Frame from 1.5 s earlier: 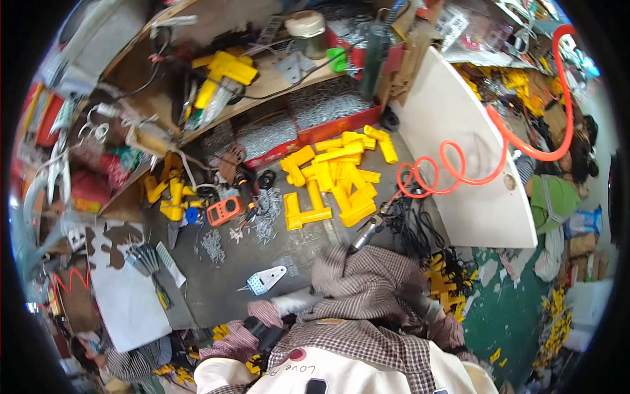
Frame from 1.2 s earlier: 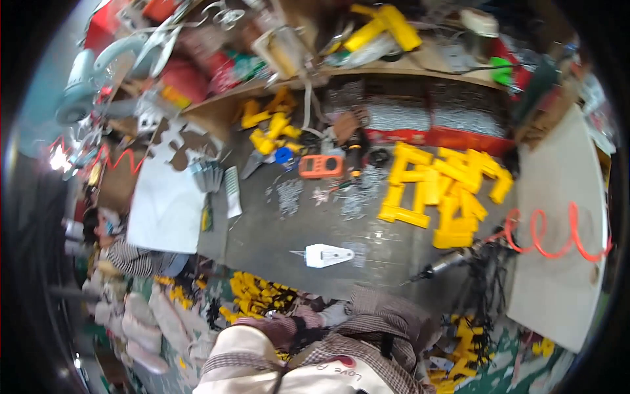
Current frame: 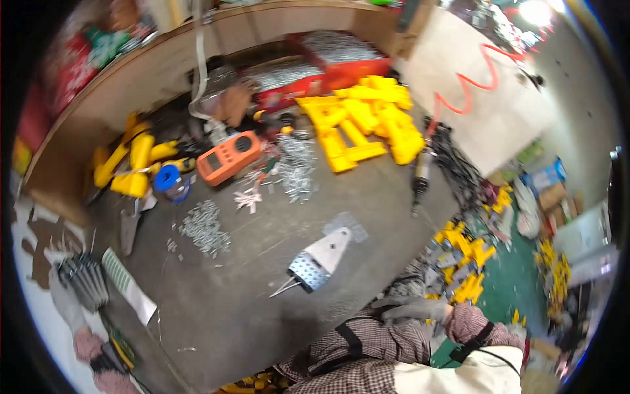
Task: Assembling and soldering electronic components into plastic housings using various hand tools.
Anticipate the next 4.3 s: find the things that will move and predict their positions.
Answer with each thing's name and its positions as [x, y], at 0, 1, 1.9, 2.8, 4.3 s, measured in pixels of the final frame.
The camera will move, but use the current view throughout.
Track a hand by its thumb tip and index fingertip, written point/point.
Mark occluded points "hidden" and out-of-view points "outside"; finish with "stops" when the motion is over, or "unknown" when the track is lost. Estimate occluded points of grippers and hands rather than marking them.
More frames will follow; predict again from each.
metal heating plate with perforated bracket: [320, 259] [320, 259] [332, 253] [332, 262] [331, 258]
yellow plastic housing half: hidden hidden hidden [293, 298] [302, 309]
left hand: [73, 258]/[69, 249] [153, 307]/[150, 288] [330, 297]/[301, 248] [320, 331]/[305, 271] [326, 333]/[318, 280]
right hand: [387, 316]/[378, 312] [369, 169]/[368, 165] [369, 106]/[379, 86] [323, 193]/[316, 188] [322, 197]/[309, 191]

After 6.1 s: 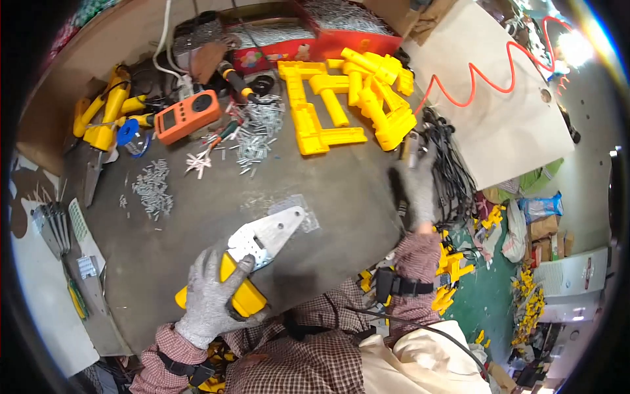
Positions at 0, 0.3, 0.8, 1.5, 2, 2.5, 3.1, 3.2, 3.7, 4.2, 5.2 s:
metal heating plate with perforated bracket: [266, 235] [277, 232] [274, 239] [272, 232] [271, 232] [249, 200] [225, 253] [225, 253] [223, 256] [217, 279] [212, 282]
yellow plastic housing half: [234, 286] [249, 282] [250, 287] [249, 287] [253, 288] [251, 297] [286, 257] [286, 257] [279, 261] [270, 267] [262, 267]
silver pneumatic screwdriver: [411, 163] [337, 184] [308, 199] [322, 209] [321, 209] [364, 156] [382, 151] stops
black power cord: hidden hidden hidden hidden hidden hidden hidden hidden hidden [364, 193] [324, 162]
left hand: [260, 312]/[250, 262] [266, 311]/[258, 257] [267, 313]/[261, 256] [266, 313]/[245, 248] [267, 311]/[246, 248] [259, 227]/[249, 222] [208, 171]/[202, 162] [206, 174]/[202, 164] [212, 232]/[215, 228] [199, 253]/[204, 248] [208, 207]/[212, 197]
right hand: [402, 166]/[425, 148] [362, 160]/[351, 146] [326, 173]/[321, 161] [336, 186]/[331, 167] [334, 186]/[329, 167] [360, 136]/[372, 129] [325, 165]/[314, 140] [325, 154]/[314, 130] [464, 142]/[467, 139] [361, 144]/[365, 127] [247, 206]/[243, 195]

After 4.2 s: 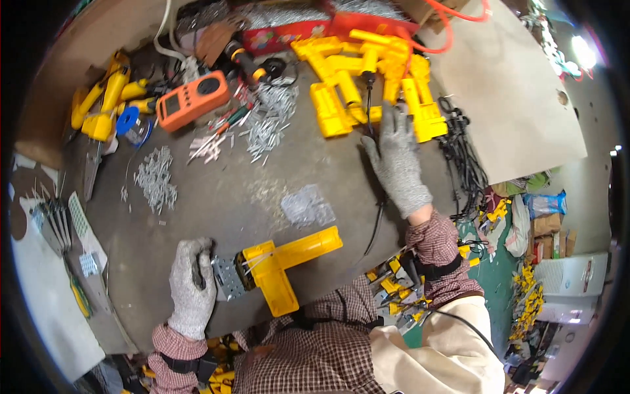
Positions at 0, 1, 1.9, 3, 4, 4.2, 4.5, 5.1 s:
black power cord: [378, 187] [340, 156] [339, 156] [353, 161] stops
small white insulating sleeve: hidden hidden [213, 208] [243, 210] [244, 217] [244, 215] [248, 227] [252, 228]
left hand: [203, 253]/[208, 247] [211, 204]/[216, 191] [223, 214]/[224, 199] [210, 196]/[210, 187] [227, 220]/[229, 207] [235, 220]/[238, 206] stops
right hand: [376, 135]/[381, 117] [254, 202]/[249, 190] [254, 214]/[258, 205] [260, 205]/[248, 193] [259, 207]/[250, 202] [258, 212]/[243, 201] [260, 218]/[247, 208] [261, 219]/[250, 208]

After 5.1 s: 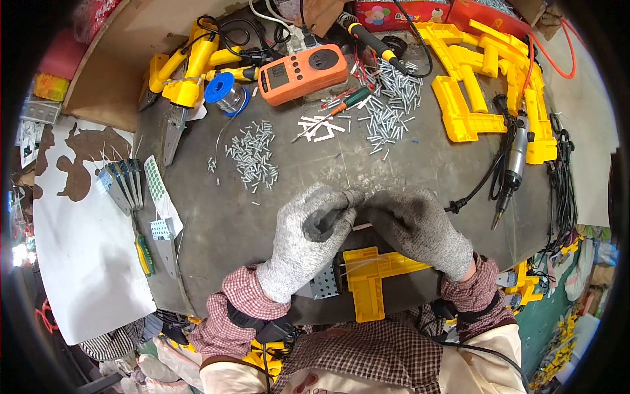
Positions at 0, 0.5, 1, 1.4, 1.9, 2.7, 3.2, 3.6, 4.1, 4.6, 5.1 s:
black power cord: [484, 179] [484, 178] [480, 174] [483, 178] [486, 164] [493, 174] [485, 180] [480, 187] [480, 191] [476, 189] [466, 194]
red indicator light with leads: hidden hidden hidden hidden hidden [366, 196] [354, 227] [365, 232] [377, 238] [365, 236] [365, 239]
left hand: [345, 217]/[352, 199] [344, 216]/[345, 198] [362, 223]/[362, 204] [347, 212]/[347, 210] [320, 110]/[304, 107] [358, 228]/[354, 223] [367, 206]/[362, 195] [358, 287]/[356, 274] [358, 251]/[357, 238] [362, 246]/[351, 220] [358, 248]/[347, 220]
right hand: [374, 219]/[363, 203] [373, 217]/[361, 201] [382, 218]/[363, 185] [372, 230]/[358, 204] [382, 212]/[371, 194] [410, 158]/[393, 168] [382, 200]/[381, 192] [386, 257]/[377, 238] [386, 232]/[383, 231] [385, 223]/[374, 206] [375, 227]/[366, 216]

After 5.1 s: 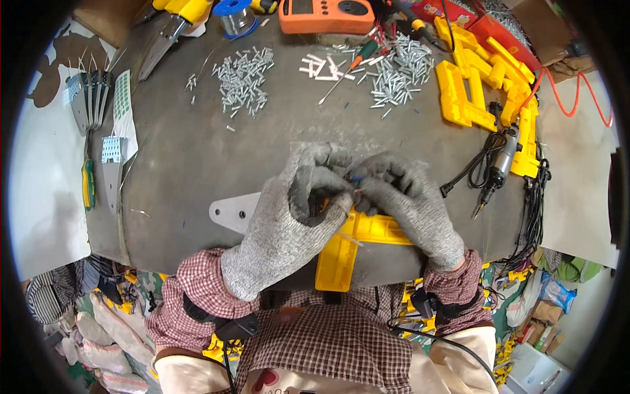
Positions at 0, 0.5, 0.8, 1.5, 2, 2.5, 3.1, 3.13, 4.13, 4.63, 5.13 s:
metal heating plate with perforated bracket: [237, 213] [237, 213] [237, 213] [237, 213] [237, 213] [237, 213] [237, 213] [237, 213] [246, 186] stops
black power cord: [472, 165] [482, 167] [482, 168] [479, 172] [486, 175] [493, 175] [496, 169] [496, 169] [474, 169] [477, 161] [482, 163]
red indicator light with leads: [354, 192] [353, 192] hidden hidden hidden hidden [314, 183] [316, 185] hidden hidden hidden
left hand: [346, 200]/[343, 163] [346, 202]/[349, 183] [344, 205]/[351, 190] [350, 215]/[354, 187] [353, 214]/[381, 193] [341, 211]/[371, 194] [301, 226]/[327, 200] [305, 234]/[335, 213] [336, 218]/[341, 187] [335, 212]/[339, 191] [336, 220]/[349, 203]
right hand: [367, 183]/[357, 170] [361, 203]/[360, 186] [361, 199]/[362, 181] [364, 209]/[368, 201] [368, 209]/[372, 188] [367, 205]/[367, 193] [362, 195]/[362, 185] [361, 195]/[360, 186] [395, 198]/[389, 177] [366, 217]/[365, 193] [361, 219]/[355, 185]

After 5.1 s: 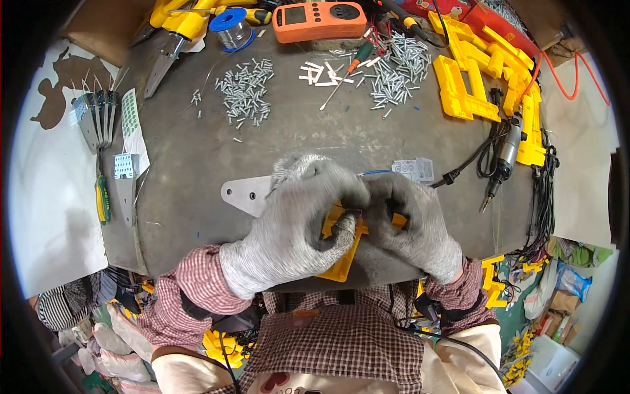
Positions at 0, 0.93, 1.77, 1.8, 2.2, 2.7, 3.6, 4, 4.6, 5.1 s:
metal heating plate with perforated bracket: [251, 194] [254, 194] [248, 195] [246, 197] [240, 215] stops
yellow plastic housing half: [349, 234] [342, 258] [347, 228] [345, 231] [357, 231] stops
black power cord: [475, 156] [477, 155] [470, 149] [467, 146] [438, 175] stops
black and yellow soldering iron: [399, 14] [399, 14] [399, 14] [399, 14] [399, 14] [487, 3] [411, 94] [407, 92] [417, 112] [415, 113]
thin strand of solder wire: hidden hidden hidden hidden hidden [214, 143] [239, 162] [237, 164] [252, 177] [253, 175]
left hand: [341, 221]/[353, 203] [349, 220]/[369, 199] [337, 198]/[350, 174] [338, 203]/[352, 173] [153, 231]/[158, 211] [269, 174]/[293, 159] [335, 170]/[348, 148] [333, 169]/[347, 145] [339, 207]/[355, 182] [342, 208]/[364, 183]
right hand: [367, 218]/[359, 185] [365, 213]/[366, 188] [361, 204]/[363, 190] [359, 203]/[366, 192] [404, 196]/[400, 134] [439, 5]/[438, 1] [419, 55]/[407, 70] [413, 54]/[402, 66] [419, 63]/[408, 81] [418, 70]/[403, 83]

